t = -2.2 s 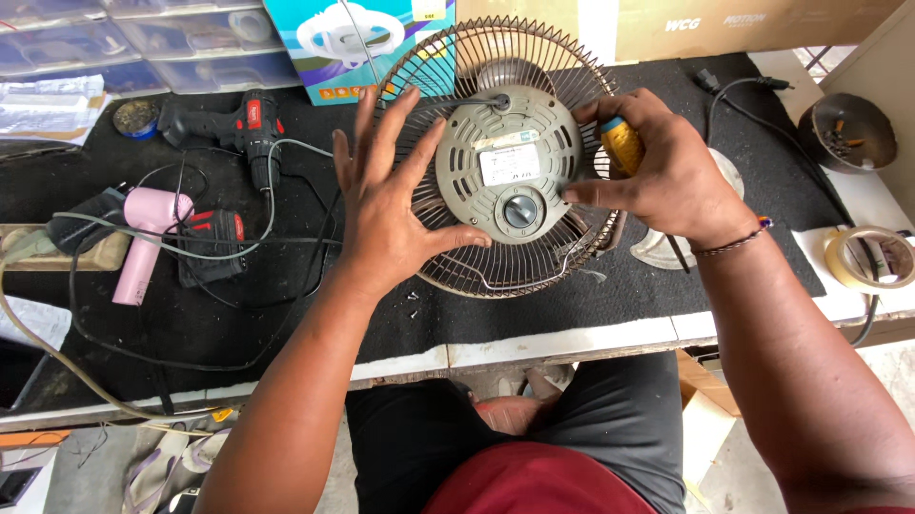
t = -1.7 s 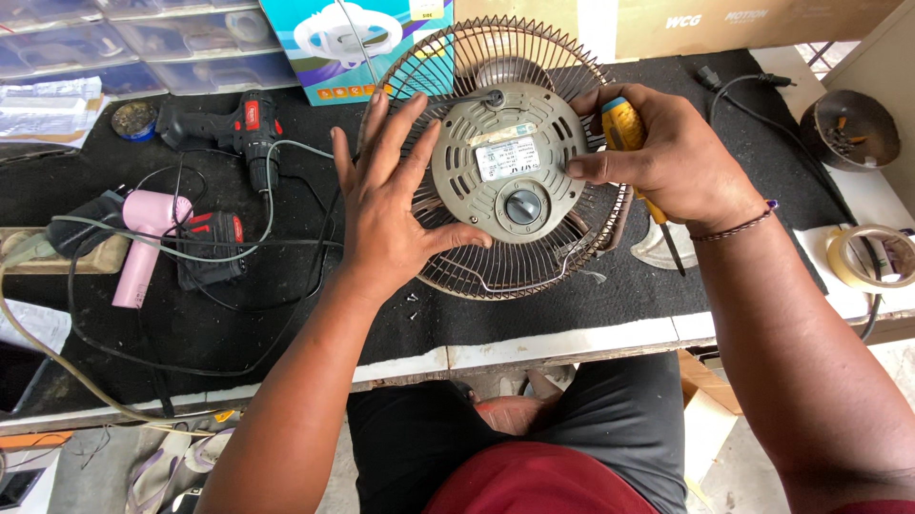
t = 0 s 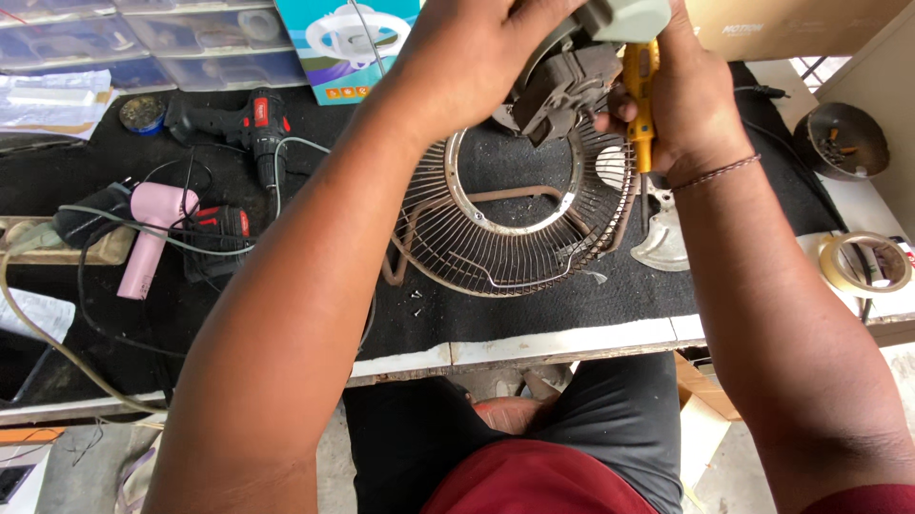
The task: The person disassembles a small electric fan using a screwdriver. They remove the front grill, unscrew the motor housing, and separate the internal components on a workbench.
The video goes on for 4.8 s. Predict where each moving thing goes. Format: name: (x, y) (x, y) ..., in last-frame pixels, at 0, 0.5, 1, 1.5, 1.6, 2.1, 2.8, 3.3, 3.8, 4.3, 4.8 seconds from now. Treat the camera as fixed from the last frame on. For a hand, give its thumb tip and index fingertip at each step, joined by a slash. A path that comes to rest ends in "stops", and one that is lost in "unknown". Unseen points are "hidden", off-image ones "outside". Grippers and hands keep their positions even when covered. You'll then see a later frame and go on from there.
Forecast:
round grey fan motor assembly: (572, 57) (538, 109) (343, 120) (281, 126) (307, 138) (454, 203) (484, 233) (481, 230) (487, 234) (509, 233) (491, 243)
wire fan grill with stand: (508, 168) (508, 168) (512, 160) (643, 82) (700, 79) (757, 91) (762, 100) (751, 115) (738, 118) stops
yellow screwdriver with blue cap: (642, 121) (631, 195) (558, 248) (707, 164) (771, 146) (815, 104) (804, 113) (811, 132) (576, 267) (581, 249) (577, 257)
grey-green plastic wiring cover: (629, 17) (562, 87) (302, 83) (217, 101) (254, 109) (444, 168) (488, 198) (487, 198) (490, 212) (526, 221) (492, 209)
left hand: outside/(544, 10) (489, 90)/(498, 44) (216, 120)/(223, 82) (158, 153)/(184, 87) (188, 147)/(222, 105) (396, 166)/(417, 170) (452, 187)/(464, 193) (442, 191)/(466, 196) (439, 197)/(464, 187) (474, 220)/(492, 193) (454, 207)/(470, 189)
right hand: outside/(623, 47) (633, 89)/(585, 52) (534, 300)/(524, 214) (665, 224)/(655, 113) (695, 207)/(727, 104) (755, 165)/(782, 86) (748, 172)/(771, 105) (747, 173)/(778, 104) (524, 242)/(527, 232) (544, 212)/(551, 205) (534, 237)/(539, 234)

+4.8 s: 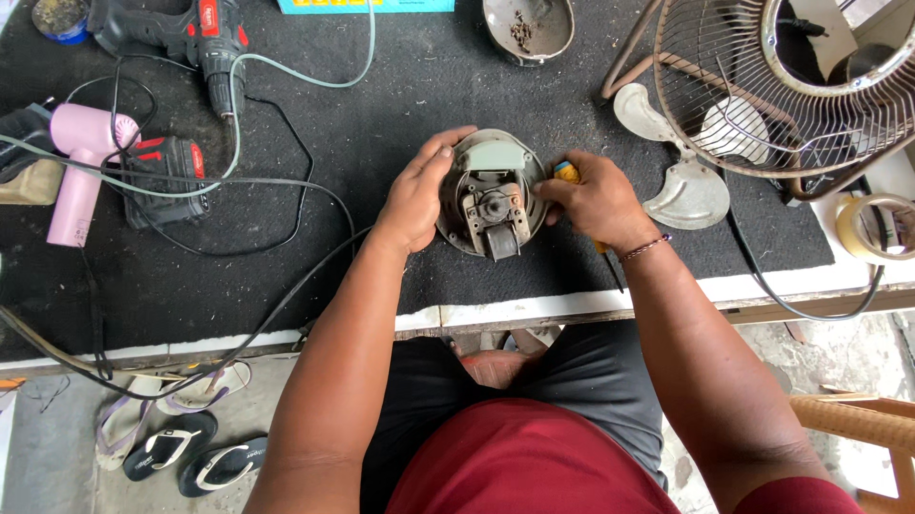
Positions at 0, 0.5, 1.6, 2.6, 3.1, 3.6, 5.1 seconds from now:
yellow screwdriver with blue cap: (586, 214) (660, 111) (518, 110) (508, 114) (508, 103) (502, 102) (513, 110)
left hand: (448, 150)/(468, 129) (453, 158)/(473, 127) (459, 166)/(461, 157) (458, 163)/(476, 138) stops
right hand: (539, 189)/(544, 185) (676, 59)/(689, 42) (492, 93)/(543, 69) (508, 112)/(524, 87) (502, 107)/(522, 88) (510, 122)/(496, 100) (502, 84)/(564, 91)

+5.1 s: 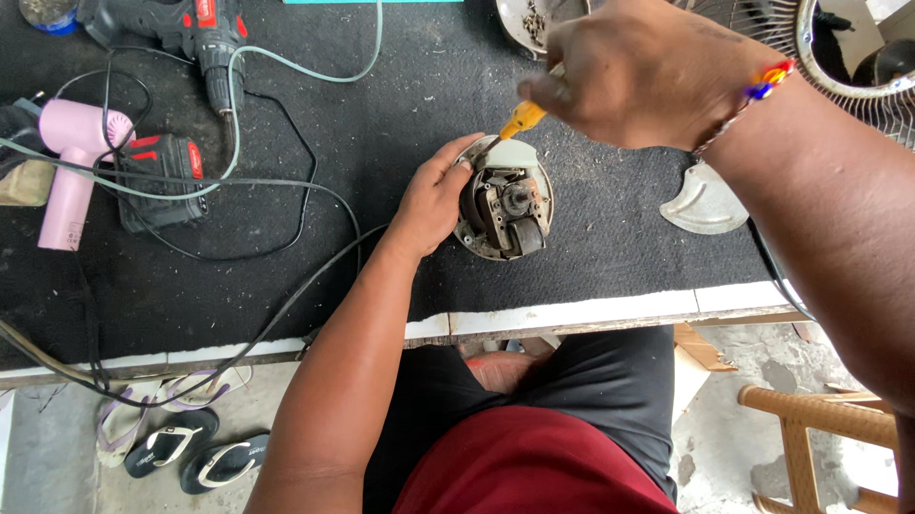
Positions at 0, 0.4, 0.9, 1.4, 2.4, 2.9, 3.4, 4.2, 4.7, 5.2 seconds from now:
yellow screwdriver with blue cap: (529, 111) (529, 109) (533, 107) (531, 112) (531, 114) (541, 106) (630, 131) (569, 172) (564, 170) (606, 159)
left hand: (464, 164)/(485, 139) (463, 164)/(486, 139) (466, 163)/(487, 138) (463, 163)/(484, 139) (469, 170)/(471, 154) (473, 166)/(476, 152) (470, 157)/(474, 152) (470, 129)/(466, 134) (374, 153)/(377, 129) (539, 188)/(466, 134)
right hand: (519, 83)/(584, 92) (515, 84)/(581, 83) (545, 128)/(533, 110) (511, 106)/(544, 73) (516, 115)/(546, 111) (545, 117)/(547, 95) (622, 144)/(637, 123) (571, 183)/(581, 171) (570, 184)/(580, 172) (606, 183)/(620, 166)

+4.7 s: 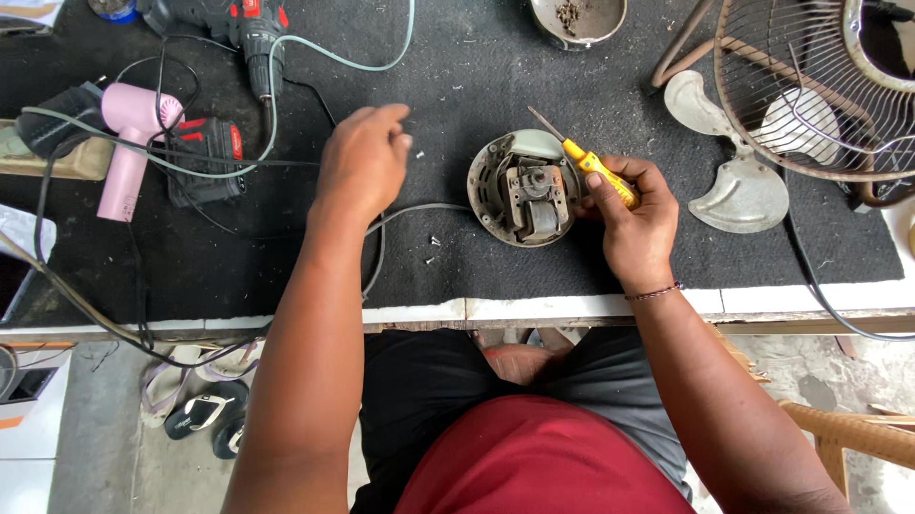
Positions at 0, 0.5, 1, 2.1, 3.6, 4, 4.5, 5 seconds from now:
round grey fan motor assembly: (525, 188) (531, 189) (560, 213) (542, 212) stops
yellow screwdriver with blue cap: (589, 164) (633, 153) (750, 154) (674, 180) (645, 189) (644, 177) (644, 191) (648, 182)
grey-green plastic wiring cover: (536, 144) (540, 143) (597, 185) (578, 186) stops
left hand: (401, 141)/(405, 118) (557, 178)/(490, 125) (555, 242)/(599, 142) (559, 238)/(590, 159) stops
right hand: (594, 178)/(606, 166) (632, 178)/(648, 161) (797, 142)/(801, 132) (676, 160)/(711, 145) (651, 150)/(651, 138) (641, 160)/(674, 106) (632, 178)/(658, 138) (654, 145)/(716, 168)

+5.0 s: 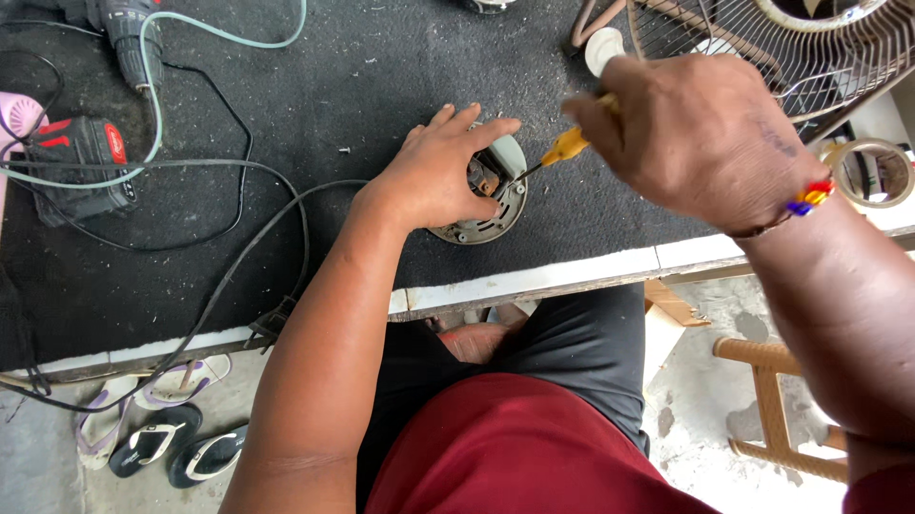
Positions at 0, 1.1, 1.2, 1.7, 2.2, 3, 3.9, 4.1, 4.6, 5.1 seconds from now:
yellow screwdriver with blue cap: (572, 141) (557, 148) (560, 143) (562, 144) (564, 139) (580, 125) (555, 169) stops
left hand: (495, 211)/(516, 124) (494, 212)/(517, 123) (494, 211)/(517, 124) (493, 211)/(517, 123) (493, 210)/(518, 125) (496, 212)/(519, 122) (530, 169)/(534, 175) (529, 171)/(537, 167) (530, 164)/(535, 166) (536, 147)/(530, 155)
right hand: (573, 101)/(636, 120) (556, 165)/(558, 149) (567, 165)/(543, 122) (576, 162)/(555, 138) (581, 145)/(556, 125) (602, 119)/(575, 116) (543, 181)/(569, 162) stops

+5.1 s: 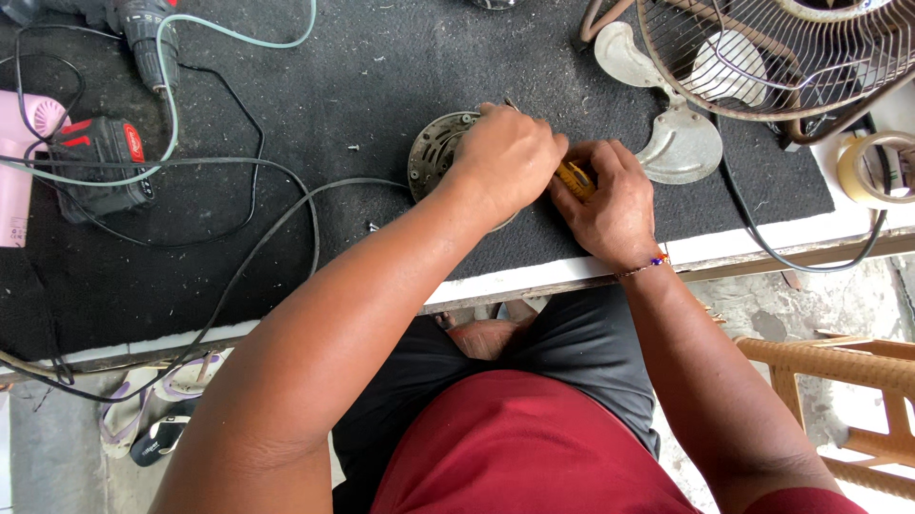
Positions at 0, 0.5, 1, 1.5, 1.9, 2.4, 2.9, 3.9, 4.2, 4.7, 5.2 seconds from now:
round grey fan motor assembly: (463, 170) (463, 170) (463, 170) (466, 174) (466, 173) (467, 173) (468, 179) (484, 193) stops
yellow screwdriver with blue cap: (566, 171) (553, 156) (554, 157) (552, 164) (552, 164) (552, 164) (552, 164) (564, 153) (676, 144) (586, 163) (549, 164)
grey-green plastic wiring cover: hidden (504, 136) (504, 136) (501, 136) (505, 134) (542, 90) (535, 92) stops
left hand: (545, 144)/(539, 152) (364, 93)/(375, 93) (333, 148)/(346, 131) (487, 229)/(422, 143) (479, 224)/(438, 135) (479, 220)/(444, 144) (473, 232)/(446, 148) (469, 239)/(452, 145) (463, 232)/(445, 156) (473, 228)/(444, 157) (473, 226)/(444, 157)
right hand: (549, 181)/(571, 161) (550, 182)/(569, 163) (553, 176)/(576, 152) (503, 167)/(481, 103) (521, 159)/(474, 105) (544, 123)/(521, 56) (552, 186)/(555, 134) (576, 186)/(593, 149) (709, 133)/(730, 110) (614, 158)/(647, 112) (563, 166)/(595, 126)

